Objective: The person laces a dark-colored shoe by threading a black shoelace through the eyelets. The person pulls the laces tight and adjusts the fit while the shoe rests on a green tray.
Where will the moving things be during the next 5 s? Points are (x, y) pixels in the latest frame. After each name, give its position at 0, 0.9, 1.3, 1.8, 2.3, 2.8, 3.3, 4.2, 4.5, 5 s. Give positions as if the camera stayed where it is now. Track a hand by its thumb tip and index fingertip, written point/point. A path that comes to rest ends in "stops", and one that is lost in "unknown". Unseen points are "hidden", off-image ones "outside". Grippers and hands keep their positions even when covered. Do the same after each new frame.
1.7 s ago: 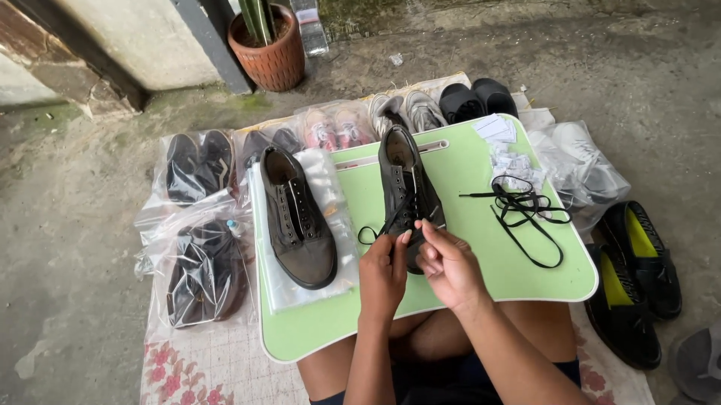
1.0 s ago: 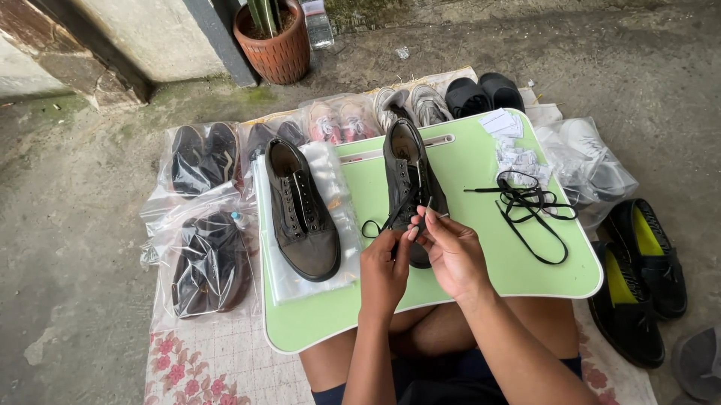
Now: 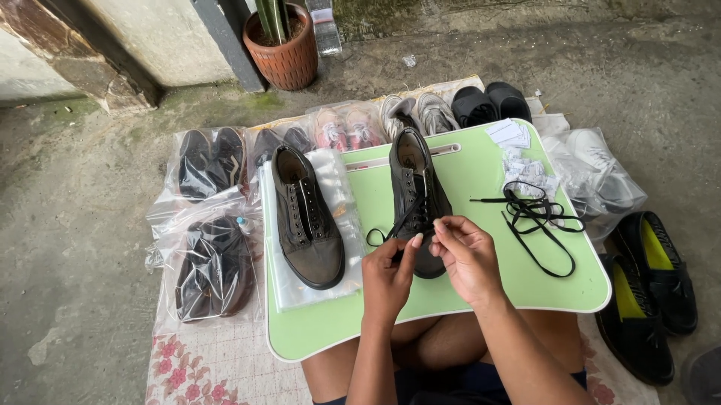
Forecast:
left hand: (417, 237)/(416, 258) (423, 234)/(429, 238) (423, 234)/(431, 248) (409, 229)/(411, 252) (405, 228)/(419, 237) (429, 235)/(436, 246) (421, 243)/(429, 248) (436, 227)/(442, 222) (436, 228)/(446, 232) (428, 229)/(436, 238)
right hand: (436, 226)/(436, 221) (434, 234)/(437, 229) (426, 229)/(429, 230) (462, 217)/(464, 214) (458, 220)/(460, 220) (436, 220)/(434, 214) (445, 215)/(443, 212) (440, 224)/(441, 222) (443, 223)/(445, 221) (437, 227)/(437, 224)

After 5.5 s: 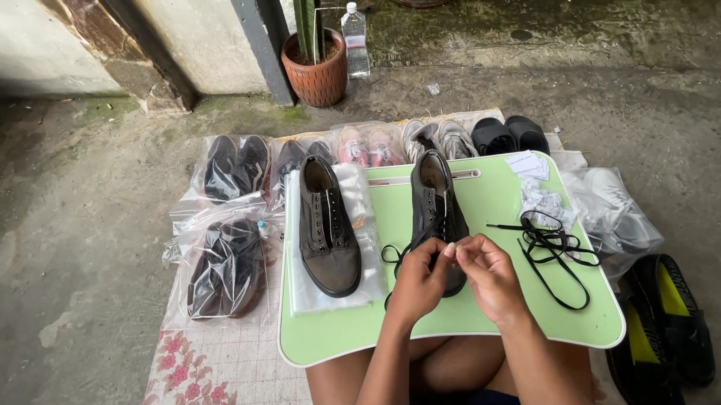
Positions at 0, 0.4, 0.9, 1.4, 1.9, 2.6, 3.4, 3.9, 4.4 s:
black shoelace: (437, 234) (440, 231) (443, 233) (444, 242) (442, 233) (444, 234) (451, 205) (455, 197) (449, 206)
left hand: (449, 246)/(457, 261) (455, 242)/(457, 262) (452, 247)/(438, 270) (438, 243)/(428, 268) (452, 246)/(439, 266) (453, 240)/(452, 262) (449, 149)/(451, 169) (460, 142)/(465, 164) (454, 167)/(458, 185)
right hand: (457, 249)/(457, 251) (468, 249)/(461, 268) (483, 241)/(492, 225) (496, 234)/(492, 245) (469, 248)/(456, 251) (479, 235)/(479, 265) (424, 261)/(440, 254) (423, 255)/(446, 228) (446, 206)/(449, 211)

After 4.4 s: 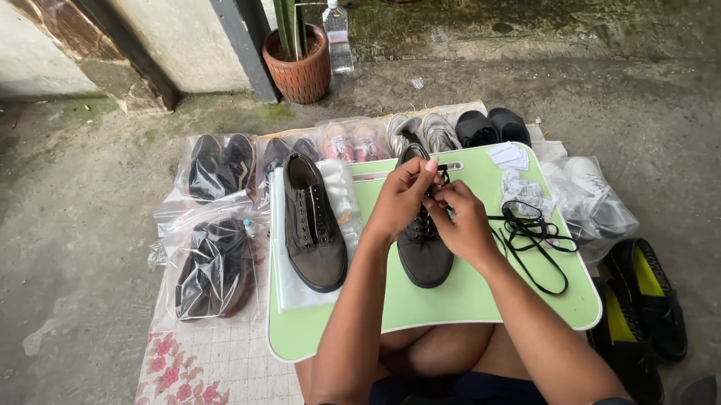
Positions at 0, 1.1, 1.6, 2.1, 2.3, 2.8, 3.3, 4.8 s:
black shoelace: (430, 200) (420, 210) (424, 219) (424, 218) (428, 213) (428, 197) (423, 189) (430, 221)
left hand: (433, 162)/(438, 180) (313, 140)/(310, 141) (406, 205)/(394, 206) (422, 219)/(415, 208) (432, 214)/(426, 202) (427, 193)/(427, 205) (428, 195)/(426, 199) (430, 222)/(430, 234)
right hand: (429, 200)/(432, 205) (548, 109)/(543, 131) (454, 192)/(462, 207) (433, 216)/(441, 218) (443, 202)/(448, 212) (452, 179)/(458, 182) (432, 204)/(425, 203) (436, 232)/(434, 242)

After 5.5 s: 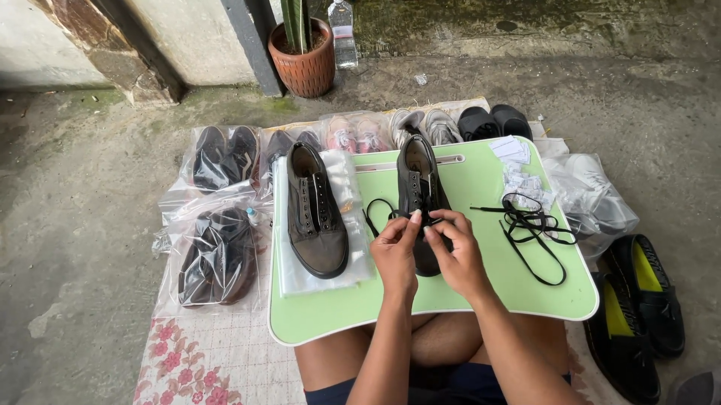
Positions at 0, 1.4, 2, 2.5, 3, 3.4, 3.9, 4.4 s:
black shoelace: (424, 216) (426, 218) (425, 224) (427, 215) (425, 211) (424, 201) (423, 200) (412, 189)
left hand: (420, 217)/(418, 225) (409, 213)/(412, 214) (385, 213)/(375, 218) (400, 206)/(404, 221) (398, 207)/(400, 216) (429, 208)/(430, 218) (429, 207)/(429, 212) (380, 166)/(383, 176)
right hand: (429, 230)/(427, 239) (444, 227)/(446, 242) (456, 225)/(452, 242) (455, 212)/(453, 231) (457, 207)/(452, 226) (435, 208)/(435, 223) (435, 207)/(430, 220) (436, 185)/(420, 191)

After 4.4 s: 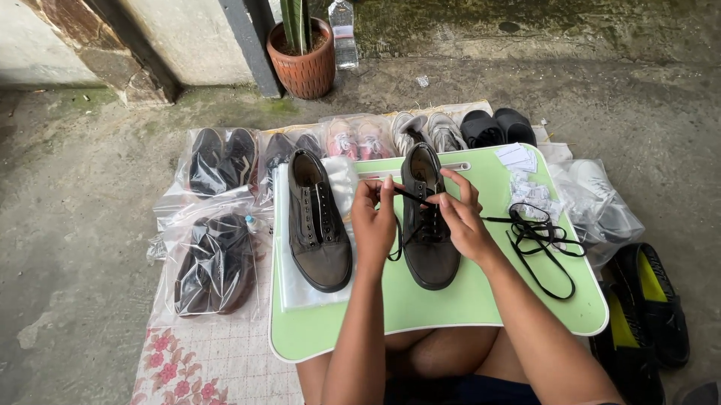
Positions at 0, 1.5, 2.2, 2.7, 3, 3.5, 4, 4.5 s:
black shoelace: (419, 202) (453, 225) (435, 225) (436, 223) (434, 223) (433, 220) stops
left hand: (387, 180)/(389, 189) (458, 222)/(455, 235) (444, 226)/(439, 235) (408, 220)/(410, 233) (433, 225)/(432, 240) (428, 232)/(436, 225) (412, 197)/(412, 193) (415, 201)/(419, 196)
right hand: (444, 198)/(427, 204) (486, 215)/(485, 230) (468, 222)/(468, 212) (492, 216)/(489, 234) (451, 233)/(442, 231) (438, 227)/(438, 241) (440, 190)/(431, 183) (432, 203)/(424, 194)

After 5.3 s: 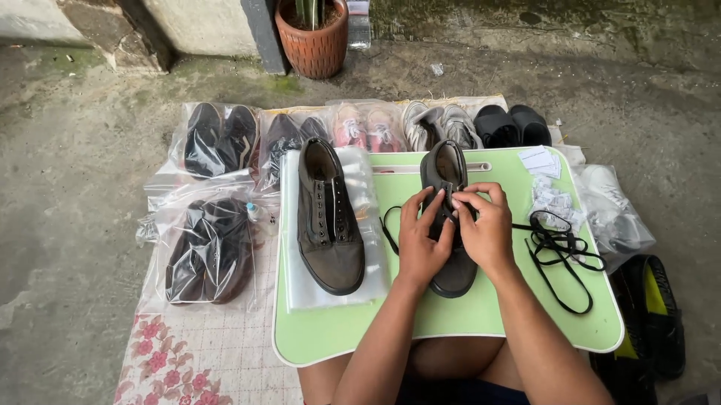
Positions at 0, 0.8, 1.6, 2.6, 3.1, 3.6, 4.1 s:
black shoelace: (448, 214) (446, 214) (451, 213) (470, 217) (471, 203) (478, 209) (455, 208)
left hand: (448, 219)/(442, 191) (447, 221)/(434, 191) (448, 220)/(439, 192) (469, 200)/(469, 208) (457, 188)/(452, 207) (483, 200)/(470, 211) (458, 194)/(459, 198)
right hand: (458, 202)/(455, 197) (453, 200)/(448, 189) (466, 196)/(471, 203) (476, 211)/(480, 214) (521, 196)/(518, 202) (503, 198)/(499, 205) (467, 190)/(461, 185)

